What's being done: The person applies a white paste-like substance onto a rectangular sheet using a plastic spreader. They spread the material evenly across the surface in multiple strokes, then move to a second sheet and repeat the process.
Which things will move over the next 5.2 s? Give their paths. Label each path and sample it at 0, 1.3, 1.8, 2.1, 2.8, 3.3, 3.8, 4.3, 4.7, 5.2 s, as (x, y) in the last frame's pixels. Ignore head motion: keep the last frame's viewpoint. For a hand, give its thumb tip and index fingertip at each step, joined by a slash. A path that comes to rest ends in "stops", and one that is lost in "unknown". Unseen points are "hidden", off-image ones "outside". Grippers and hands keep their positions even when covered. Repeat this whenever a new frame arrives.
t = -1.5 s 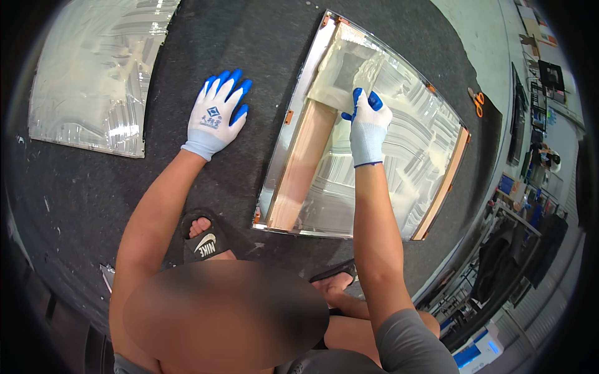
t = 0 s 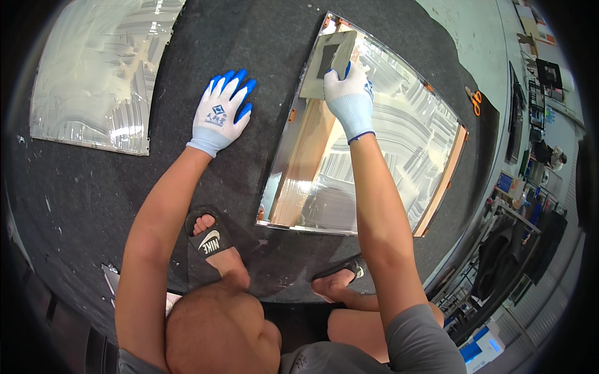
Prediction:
translucent plastic spreader: (328, 64) (377, 73) (329, 90) (357, 114) (346, 151) (304, 161) (293, 163) (303, 162) (302, 127) (305, 145)
right hand: (336, 72)/(342, 69) (382, 80)/(380, 78) (345, 118)/(343, 105) (369, 135)/(370, 129) (349, 165)/(347, 172) (307, 178)/(310, 183) (291, 180)/(294, 179) (292, 180)/(297, 176) (300, 146)/(304, 148) (301, 163)/(306, 167)

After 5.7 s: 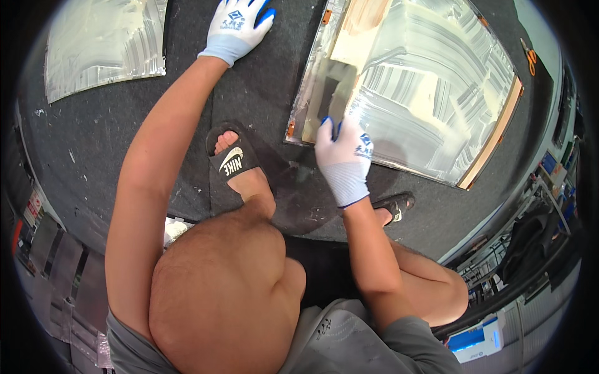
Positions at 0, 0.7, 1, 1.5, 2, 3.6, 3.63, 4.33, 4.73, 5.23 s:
translucent plastic spreader: (332, 100) (359, 77) (360, 81) (368, 57) (383, 64) (491, 147) (492, 148) (487, 167) (486, 120) (494, 148)
left hand: (272, 11)/outside (266, 17)/outside (264, 21)/outside (260, 23)/outside (250, 25)/outside (233, 10)/outside stops
right hand: (325, 122)/(330, 123) (355, 98)/(360, 101) (365, 97)/(374, 97) (380, 75)/(384, 80) (387, 80)/(388, 87) (492, 155)/(489, 155) (493, 157)/(489, 157) (484, 174)/(484, 171) (479, 130)/(480, 126) (495, 153)/(492, 152)

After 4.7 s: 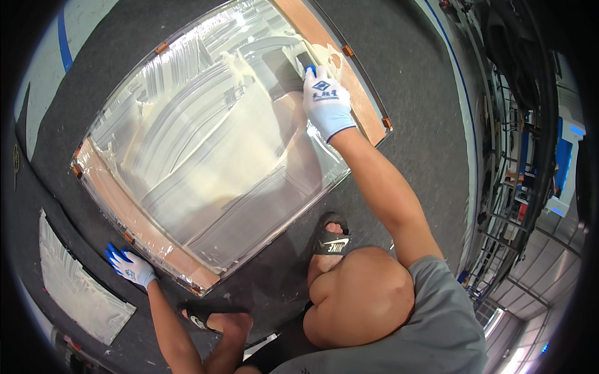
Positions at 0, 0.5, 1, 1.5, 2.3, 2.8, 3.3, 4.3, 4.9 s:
translucent plastic spreader: (305, 67) (355, 65) (321, 45) (368, 123) (389, 150) (388, 135) (342, 68) outside (292, 10)
right hand: (311, 86)/(311, 79) (360, 69)/(360, 69) (329, 47)/(327, 50) (372, 128)/(370, 131) (392, 151)/(388, 158) (382, 123)/(382, 132) (339, 48)/(341, 54) outside (306, 18)/(309, 14)

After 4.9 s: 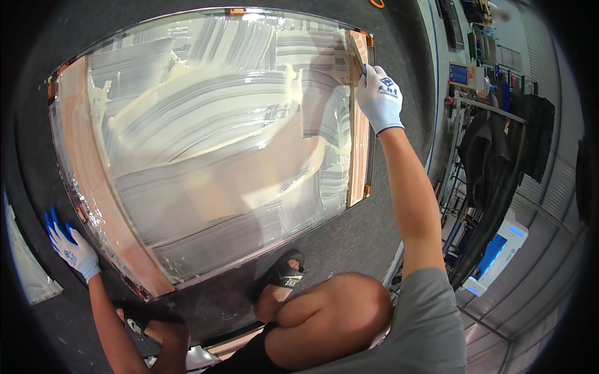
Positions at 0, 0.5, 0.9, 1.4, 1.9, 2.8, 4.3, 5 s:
translucent plastic spreader: (357, 60) (361, 54) (361, 50) (352, 50) (357, 55) (357, 101) (291, 154) (346, 151)
right hand: (364, 75)/(366, 72) (362, 65)/(365, 64) (358, 65)/(362, 65) (359, 62)/(364, 64) (357, 70)/(360, 68) (361, 114)/(363, 109) (310, 167)/(306, 163) (344, 169)/(345, 159)

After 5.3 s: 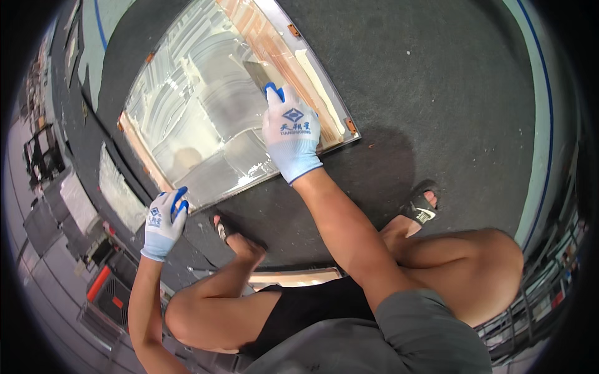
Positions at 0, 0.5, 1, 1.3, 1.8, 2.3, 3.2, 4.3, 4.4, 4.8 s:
translucent plastic spreader: (262, 84) (311, 76) (286, 88) (245, 112) (328, 76) (331, 85) (308, 44) (329, 83) (330, 78) (325, 58)
left hand: (184, 206)/(183, 190) (232, 171)/(233, 153) (226, 149)/(227, 133) (192, 153)/(195, 138) (195, 152)/(198, 136) (201, 145)/(203, 130) (204, 149)/(204, 135) (209, 147)/(209, 130) stops
right hand: (271, 109)/(273, 93) (328, 88)/(329, 76) (285, 114)/(291, 90) (252, 141)/(250, 118) (336, 91)/(337, 77) (340, 100)/(342, 84) (311, 53)/(314, 47) (338, 98)/(339, 83) (337, 93)/(340, 79) (331, 68)/(333, 61)

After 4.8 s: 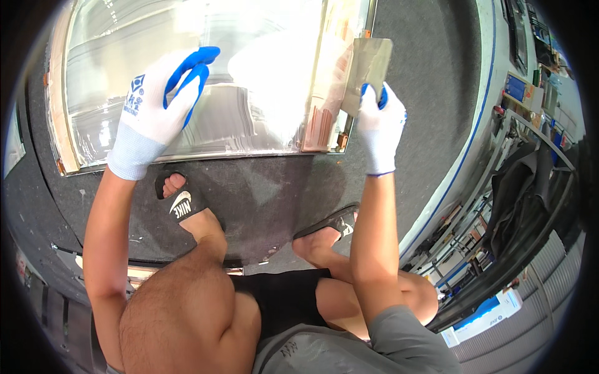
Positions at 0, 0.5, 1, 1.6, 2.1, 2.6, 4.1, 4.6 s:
translucent plastic spreader: (367, 77) (382, 40) outside outside outside outside (379, 8) (361, 56)
left hand: (197, 78)/(205, 55) (179, 93)/(184, 66) (176, 90)/(183, 66) (171, 90)/(179, 66) (167, 93)/(175, 70) (163, 97)/(166, 74) (163, 106)/(171, 84) (162, 96)/(170, 73)
right hand: (369, 90)/(368, 83) (390, 44)/(386, 46) outside outside/(384, 4) (393, 1)/(391, 8) outside (378, 16)/(380, 23) (358, 49)/(362, 51)

